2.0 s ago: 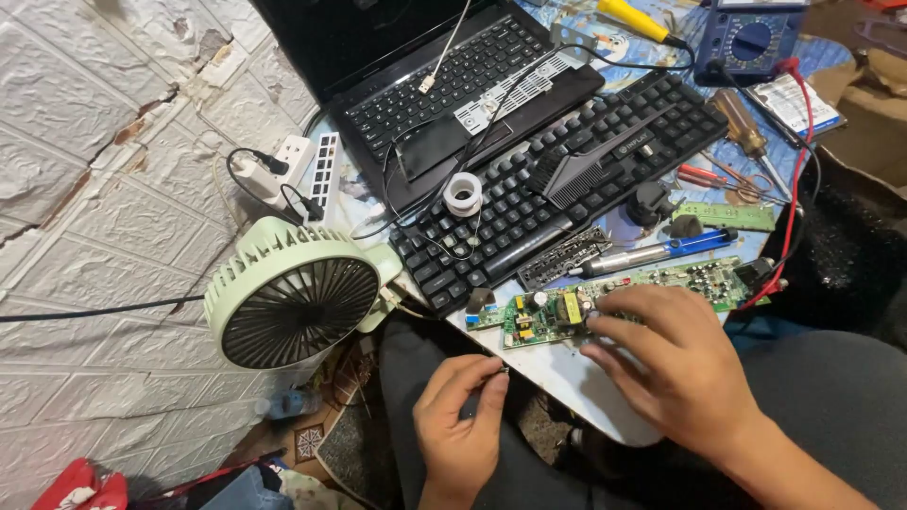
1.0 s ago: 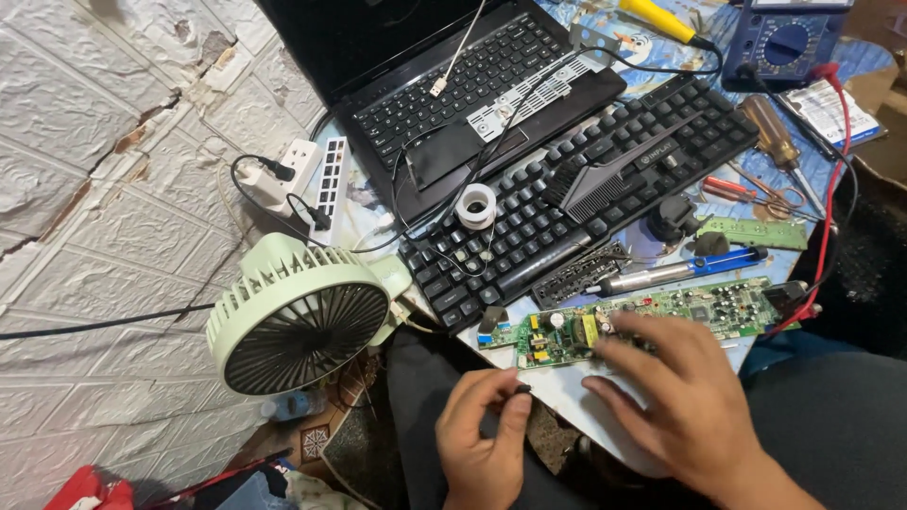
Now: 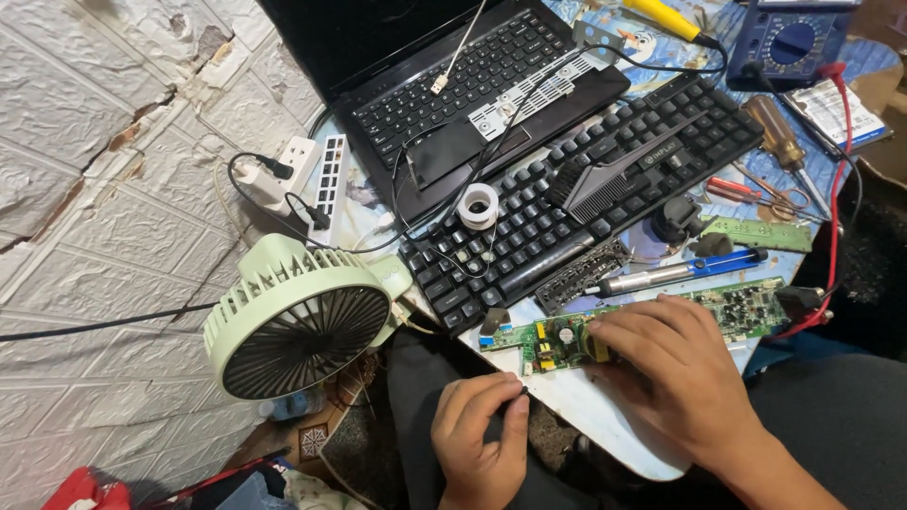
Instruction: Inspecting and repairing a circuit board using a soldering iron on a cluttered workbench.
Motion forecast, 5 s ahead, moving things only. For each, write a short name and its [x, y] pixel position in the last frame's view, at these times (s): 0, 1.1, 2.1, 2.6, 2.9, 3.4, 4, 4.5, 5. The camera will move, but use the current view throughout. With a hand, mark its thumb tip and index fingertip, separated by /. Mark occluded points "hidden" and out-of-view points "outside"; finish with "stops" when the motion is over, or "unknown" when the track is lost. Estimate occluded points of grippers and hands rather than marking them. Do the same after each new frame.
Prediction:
long green circuit board: [658, 324] [658, 328] [666, 330] [662, 337] [660, 339] [649, 324] [656, 300] [671, 345] [699, 348]
small black electronic component: [523, 390] [521, 376] [530, 373] [524, 379] [525, 384] [519, 374] [514, 333] [547, 359] [501, 389]
left hand: [521, 395]/[520, 384] [522, 386]/[514, 360] [527, 378]/[528, 367] [518, 384]/[521, 375] [514, 388]/[518, 377] [516, 381]/[519, 372] [511, 346]/[512, 323] [542, 365]/[543, 349] [496, 388]/[499, 380]
right hand: [590, 370]/[593, 331] [596, 377]/[592, 339] [622, 371]/[609, 355] [608, 389]/[608, 348] [615, 382]/[609, 342] [616, 362]/[581, 341] [618, 319]/[579, 287] [691, 386]/[649, 360] [608, 414]/[626, 406]

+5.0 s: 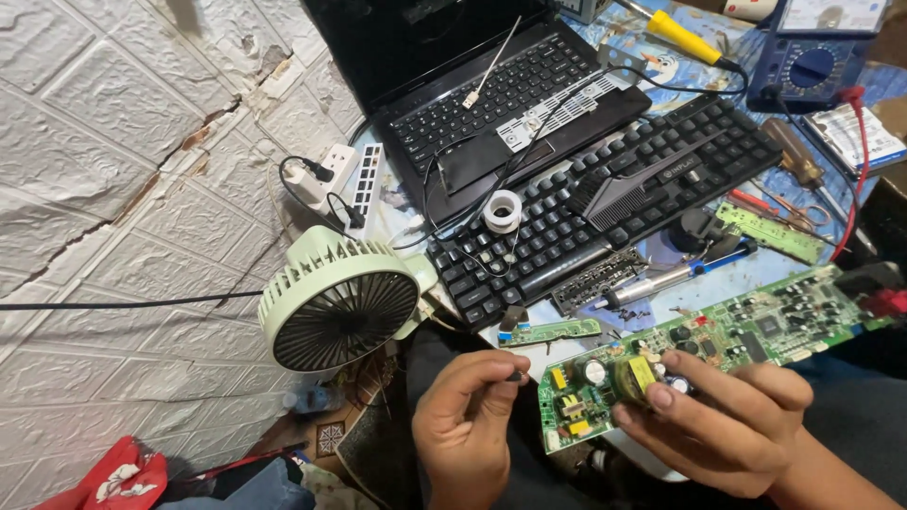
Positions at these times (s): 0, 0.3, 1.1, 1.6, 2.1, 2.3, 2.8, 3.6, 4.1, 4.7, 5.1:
long green circuit board: [709, 351] [707, 351] [714, 348] [709, 351] [718, 353] [719, 354] [730, 355] [734, 353] [739, 352] [747, 344] [730, 341]
small black electronic component: [516, 375] [520, 377] [535, 386] hidden hidden hidden hidden hidden hidden hidden hidden
left hand: [511, 374]/[515, 368] [521, 380]/[497, 352] [534, 389]/[525, 376] [533, 368]/[561, 366] [568, 379]/[573, 365] [577, 384]/[575, 368] [580, 386]/[574, 373] [573, 376]/[580, 368] [559, 371]/[561, 354] [555, 361]/[555, 341] [546, 358]/[551, 339]
right hand: [617, 410]/[635, 401] [617, 410]/[649, 387] [619, 409]/[639, 404] [615, 409]/[635, 398] [617, 405]/[635, 408] [612, 417]/[631, 411] [615, 411]/[632, 415] [609, 415]/[623, 415] [612, 412]/[623, 408] [620, 402]/[631, 404] [636, 412]/[610, 395]

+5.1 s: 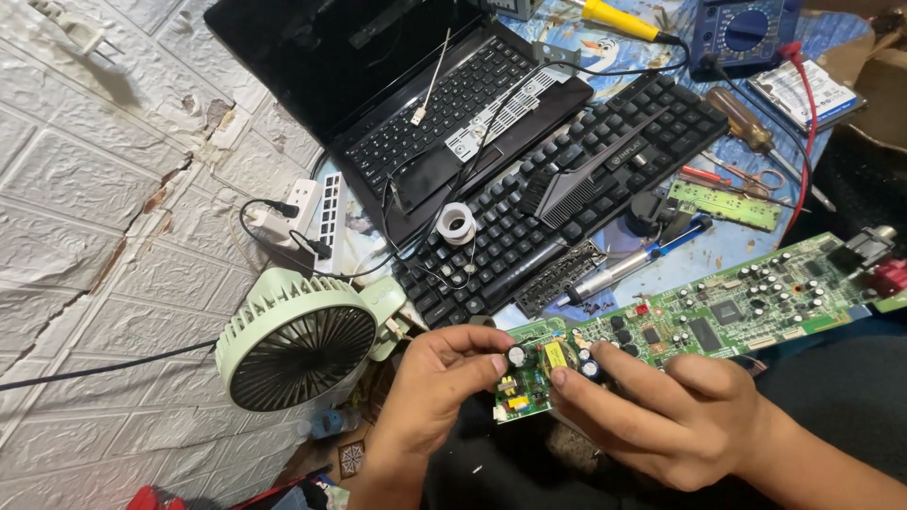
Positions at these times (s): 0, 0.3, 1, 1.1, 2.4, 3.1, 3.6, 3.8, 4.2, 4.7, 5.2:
right hand: [579, 413]/[554, 398] [555, 407]/[568, 395] [575, 415]/[559, 399] [574, 415]/[562, 397] [561, 405]/[568, 395] [574, 416]/[566, 399] [576, 421]/[566, 397] [579, 419]/[566, 400] [582, 421]/[563, 396] [572, 424]/[564, 397] [572, 428]/[559, 395]

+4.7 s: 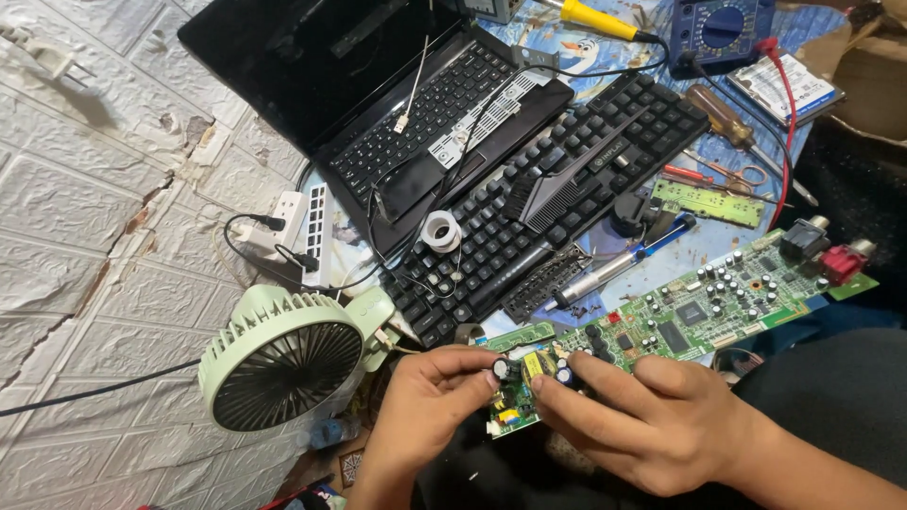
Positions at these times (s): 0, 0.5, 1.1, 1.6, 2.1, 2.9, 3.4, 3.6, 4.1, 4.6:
long green circuit board: [651, 327] [648, 326] [647, 326] [643, 326] [636, 325] [632, 328] [631, 328] [627, 329] stops
left hand: [496, 380]/[500, 361] [494, 382]/[505, 366] [498, 383]/[499, 368] [497, 381]/[500, 369] [494, 384]/[500, 358] [492, 395]/[505, 351] [491, 390]/[499, 341] [491, 390]/[502, 349] stops
right hand: [556, 435]/[548, 407] [556, 438]/[543, 405] [560, 433]/[548, 408] [559, 436]/[539, 404] [551, 428]/[539, 402] [544, 444]/[537, 409] [540, 437]/[548, 411] [540, 445]/[541, 414] [539, 437]/[545, 410] [542, 432]/[540, 409]

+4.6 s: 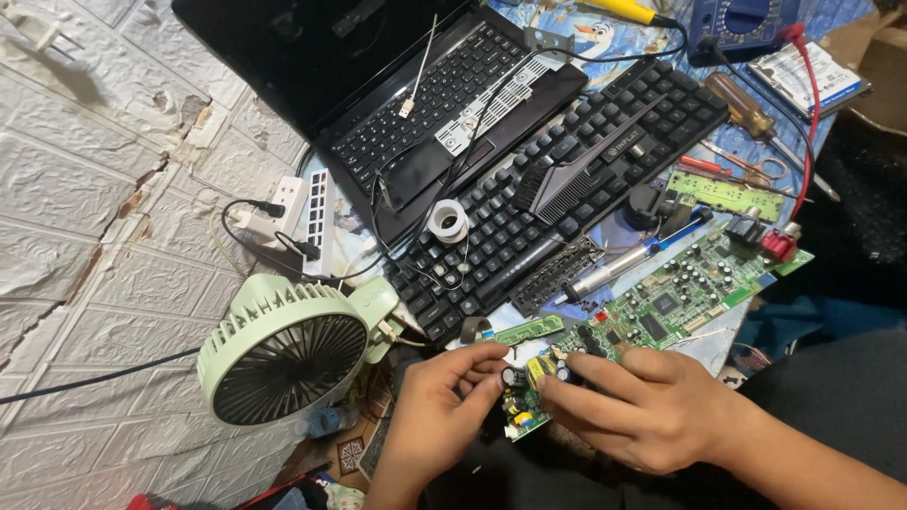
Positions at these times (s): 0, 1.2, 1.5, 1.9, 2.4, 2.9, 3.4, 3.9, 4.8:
long green circuit board: [638, 323] [678, 343] [678, 348] [684, 354] [682, 354] [678, 351] [674, 349] stops
left hand: [495, 379]/[510, 350] [517, 387]/[505, 339] [523, 401]/[500, 340] [525, 414]/[507, 355] [525, 414]/[522, 392] [518, 408]/[519, 391] [517, 409]/[519, 390] [515, 398]/[517, 384] [513, 397]/[511, 381]
right hand: [554, 430]/[552, 407] [591, 433]/[594, 417] [600, 443]/[600, 428] [609, 441]/[607, 431] [610, 445]/[604, 427] [607, 452]/[599, 426] [600, 453]/[596, 423] [590, 442]/[591, 427] [596, 437]/[593, 426]

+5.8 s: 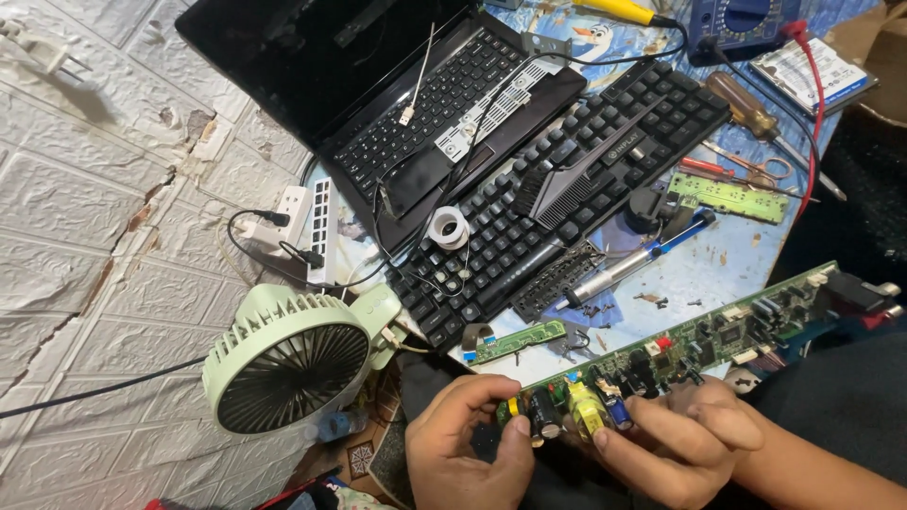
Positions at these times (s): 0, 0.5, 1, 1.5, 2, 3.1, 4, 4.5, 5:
long green circuit board: [675, 360] [674, 362] [673, 359] [637, 358] [643, 375] [648, 379] [649, 360] stops
left hand: [519, 414]/[517, 388] [520, 420]/[521, 388] [524, 414]/[517, 385] [511, 401]/[507, 371] [524, 421]/[518, 395] [526, 415]/[519, 393] [536, 452]/[527, 426] [548, 474]/[542, 458] [553, 476]/[541, 446]
right hand: [592, 448]/[597, 445] [607, 443]/[599, 444] [607, 450]/[599, 433] [570, 434]/[572, 429] [555, 431]/[549, 388] [555, 431]/[546, 388] [589, 446]/[565, 423] [587, 457]/[578, 443] [583, 455]/[574, 441]

